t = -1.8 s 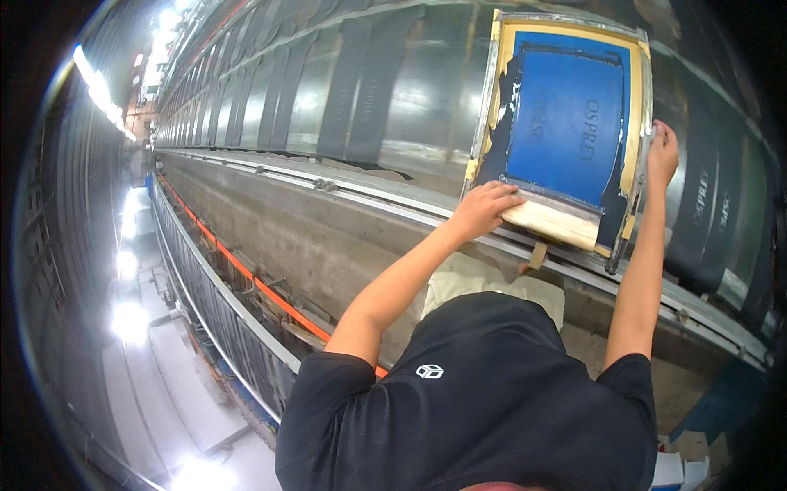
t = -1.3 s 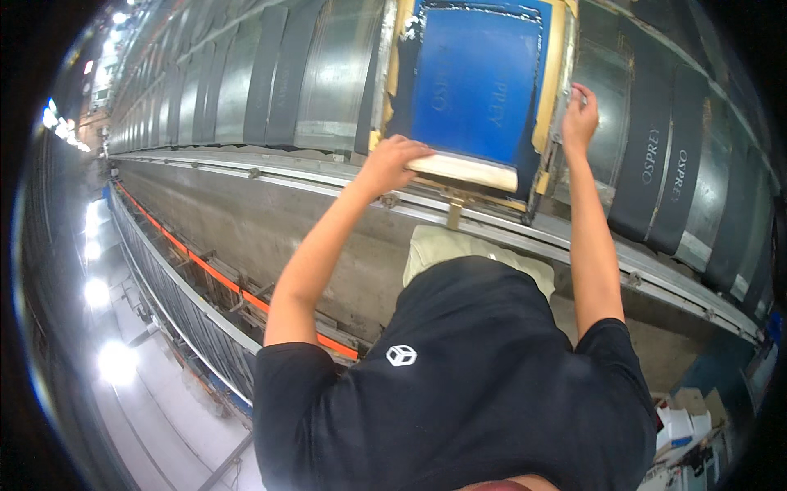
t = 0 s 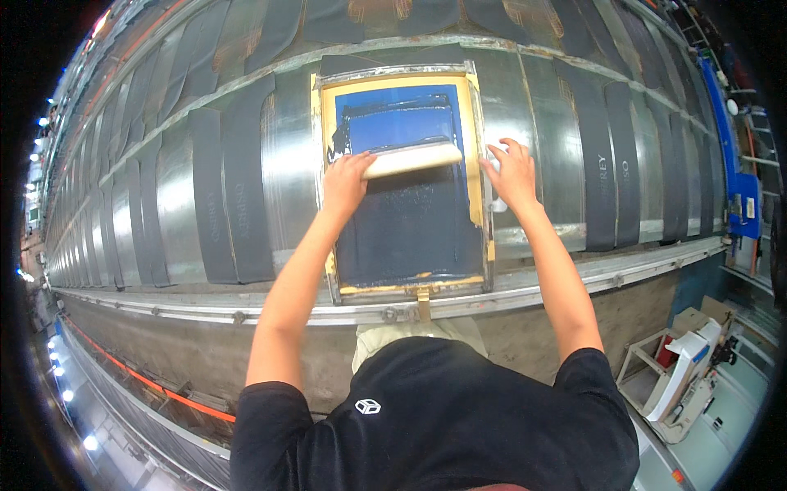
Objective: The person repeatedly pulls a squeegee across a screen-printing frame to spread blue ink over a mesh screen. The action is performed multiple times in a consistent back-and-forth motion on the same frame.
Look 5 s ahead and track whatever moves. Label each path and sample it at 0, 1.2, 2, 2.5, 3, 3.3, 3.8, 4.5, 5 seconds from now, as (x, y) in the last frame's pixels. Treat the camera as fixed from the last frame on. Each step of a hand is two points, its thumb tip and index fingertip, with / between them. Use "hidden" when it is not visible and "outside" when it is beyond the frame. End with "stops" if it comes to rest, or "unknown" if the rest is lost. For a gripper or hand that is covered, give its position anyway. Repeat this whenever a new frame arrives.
screen-printing frame with blue mesh: (406, 187) (406, 187) (406, 187) (406, 187) (406, 187) (406, 178) (288, 188) (233, 207) (237, 200)
wooden squeegee: (408, 161) (406, 107) (414, 229) (408, 99) (418, 264) (423, 257) (319, 265) (251, 295) (236, 195)
left hand: (359, 177)/(374, 154) (363, 123)/(370, 109) (368, 245)/(379, 227) (366, 112)/(371, 100) (372, 271)/(386, 258) (375, 269)/(388, 251) (285, 282)/(290, 262) (225, 300)/(231, 287) (208, 209)/(215, 194)
right hand: (484, 160)/(492, 146) (444, 111)/(444, 102) (461, 232)/(453, 214) (444, 103)/(444, 92) (459, 265)/(454, 247) (496, 154)/(501, 145) (383, 143)/(385, 139) (303, 166)/(307, 161) (296, 181)/(302, 164)

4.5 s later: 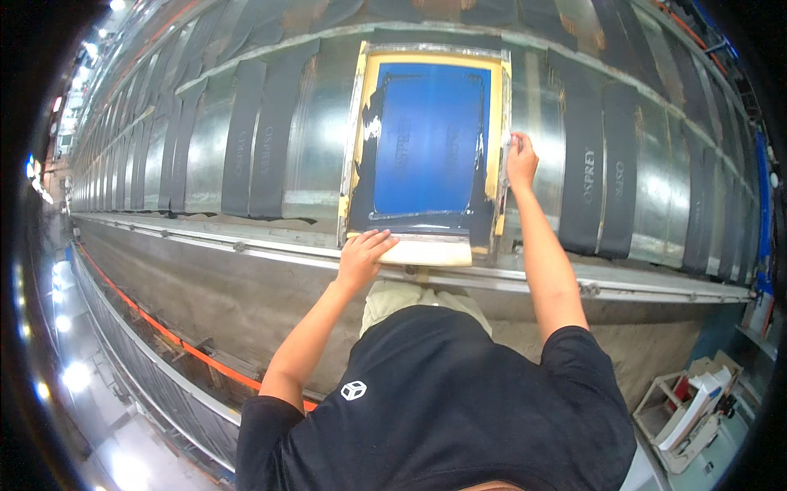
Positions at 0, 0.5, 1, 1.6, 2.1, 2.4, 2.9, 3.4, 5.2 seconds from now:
screen-printing frame with blue mesh: (428, 147) (429, 143) (429, 143) (429, 143) (429, 143) (429, 143) (429, 143) (429, 143) (274, 155)
wooden squeegee: (421, 252) (433, 137) (434, 146) (436, 113) (421, 166) (413, 220) (432, 76) (426, 218) (268, 233)
left hand: (375, 253)/(395, 237) (383, 141)/(402, 126) (390, 145)/(405, 136) (391, 120)/(407, 106) (375, 162)/(390, 153) (362, 223)/(382, 210) (392, 80)/(402, 69) (381, 213)/(397, 206) (242, 234)/(250, 219)
right hand: (514, 135)/(513, 132) (509, 146)/(517, 133) (474, 153)/(469, 138) (474, 121)/(471, 108) (461, 171)/(459, 164) (453, 220)/(451, 214) (467, 86)/(472, 81) (466, 227)/(463, 210) (338, 130)/(343, 127)

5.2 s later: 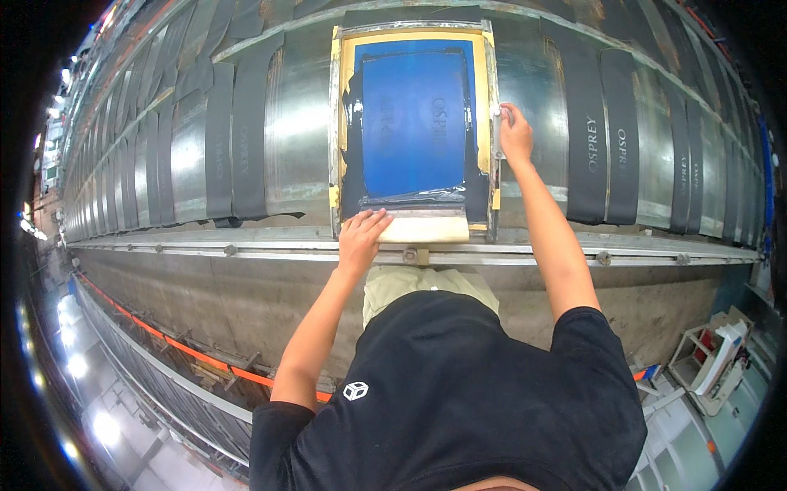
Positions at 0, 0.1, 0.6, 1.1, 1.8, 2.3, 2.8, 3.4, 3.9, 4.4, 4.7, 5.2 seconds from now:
screen-printing frame with blue mesh: (414, 129) (416, 124) (413, 121) (413, 121) (413, 121) (413, 121) (413, 121) (408, 121) (343, 120) (244, 144) (246, 147) (260, 143)
wooden squeegee: (418, 228) (422, 189) (419, 75) (418, 206) (422, 117) (421, 157) (424, 84) (425, 200) (375, 203) (266, 213) (258, 216) (259, 180)
left hand: (371, 234)/(389, 213) (374, 198)/(390, 176) (379, 83)/(393, 72) (372, 209)/(389, 190) (376, 119)/(390, 109) (370, 162)/(387, 146) (378, 89)/(388, 80) (379, 205)/(389, 191) (336, 216)/(344, 197) (241, 225)/(246, 207) (235, 231)/(237, 215) (235, 190)/(237, 174)
right hand: (503, 109)/(502, 106) (507, 113)/(506, 110) (459, 87)/(458, 72) (464, 207)/(454, 191) (463, 123)/(459, 108) (467, 161)/(458, 140) (462, 91)/(464, 82) (495, 134)/(508, 124) (452, 87)/(456, 85) (318, 114)/(325, 111) (319, 112)/(324, 108) (316, 119)/(326, 113)

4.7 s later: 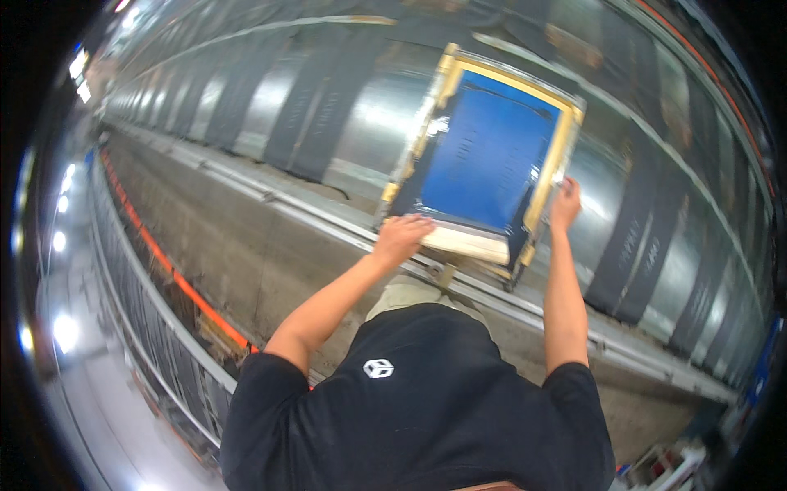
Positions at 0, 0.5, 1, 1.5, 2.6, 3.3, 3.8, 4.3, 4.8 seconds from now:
screen-printing frame with blue mesh: (482, 162) (486, 164) (485, 163) (485, 163) (485, 163) (485, 163) (485, 163) (488, 164) (355, 115)
wooden squeegee: (461, 242) (479, 204) (506, 123) (464, 233) (463, 231) (517, 106) (466, 232) (468, 238) (336, 183)
left hand: (415, 239)/(433, 226) (436, 194)/(454, 182) (468, 111)/(482, 107) (422, 219)/(439, 211) (424, 214)/(439, 210) (480, 96)/(489, 91) (427, 213)/(441, 210) (423, 232)/(444, 218) (303, 186)/(317, 169)
right hand: (565, 181)/(565, 177) (563, 187)/(566, 184) (535, 146)/(539, 130) (498, 255)/(499, 232) (499, 249)/(499, 232) (541, 123)/(546, 115) (498, 249)/(500, 233) (574, 173)/(577, 172) (434, 117)/(438, 118)

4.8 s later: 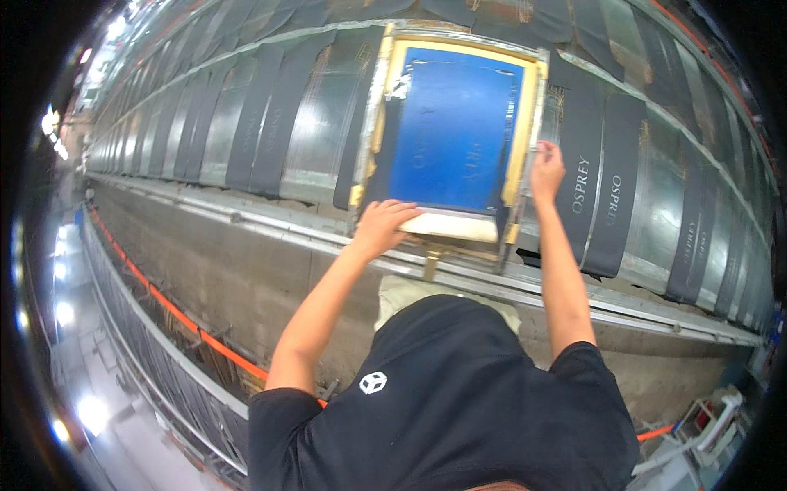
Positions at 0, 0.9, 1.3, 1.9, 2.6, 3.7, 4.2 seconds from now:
screen-printing frame with blue mesh: (450, 141) (407, 141) stops
wooden squeegee: (446, 225) (389, 223) (417, 104) (392, 203) (426, 85) (428, 77) (393, 212)
left hand: (401, 232)/(419, 211) (344, 218)/(364, 204) (372, 107)/(388, 96) (353, 202)/(371, 187) (392, 87)/(402, 82) (396, 76)/(402, 72) (358, 204)/(372, 198)
right hand: (541, 144)/(540, 143) (491, 136)/(493, 134) (453, 110)/(465, 91) (430, 217)/(426, 194) (453, 99)/(456, 89) (453, 86)/(457, 78) (429, 217)/(427, 204)

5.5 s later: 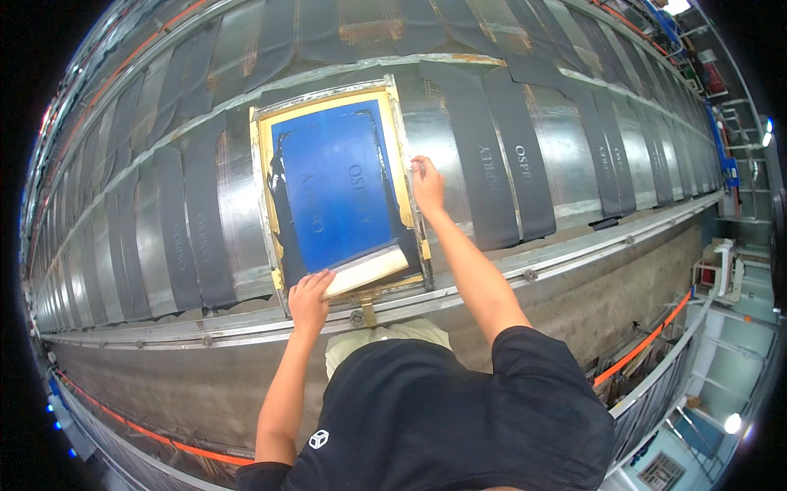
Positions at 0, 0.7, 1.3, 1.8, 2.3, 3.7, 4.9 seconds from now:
screen-printing frame with blue mesh: (338, 194) (333, 193) (333, 193) (333, 193) (333, 193) (333, 193) (199, 234)
wooden squeegee: (363, 273) (343, 195) (343, 210) (336, 192) (340, 180) (353, 262) (231, 299)
left hand: (322, 296)/(331, 273) (299, 217)/(311, 194) (304, 222)/(316, 206) (302, 208)/(312, 192) (304, 190)/(314, 180) (314, 268)/(323, 258) (208, 315)/(209, 297)
right hand: (415, 162)/(414, 159) (409, 166)/(413, 156) (383, 201)/(372, 191) (380, 185)/(369, 173) (376, 176)/(369, 164) (394, 251)/(384, 241) (257, 200)/(262, 195)

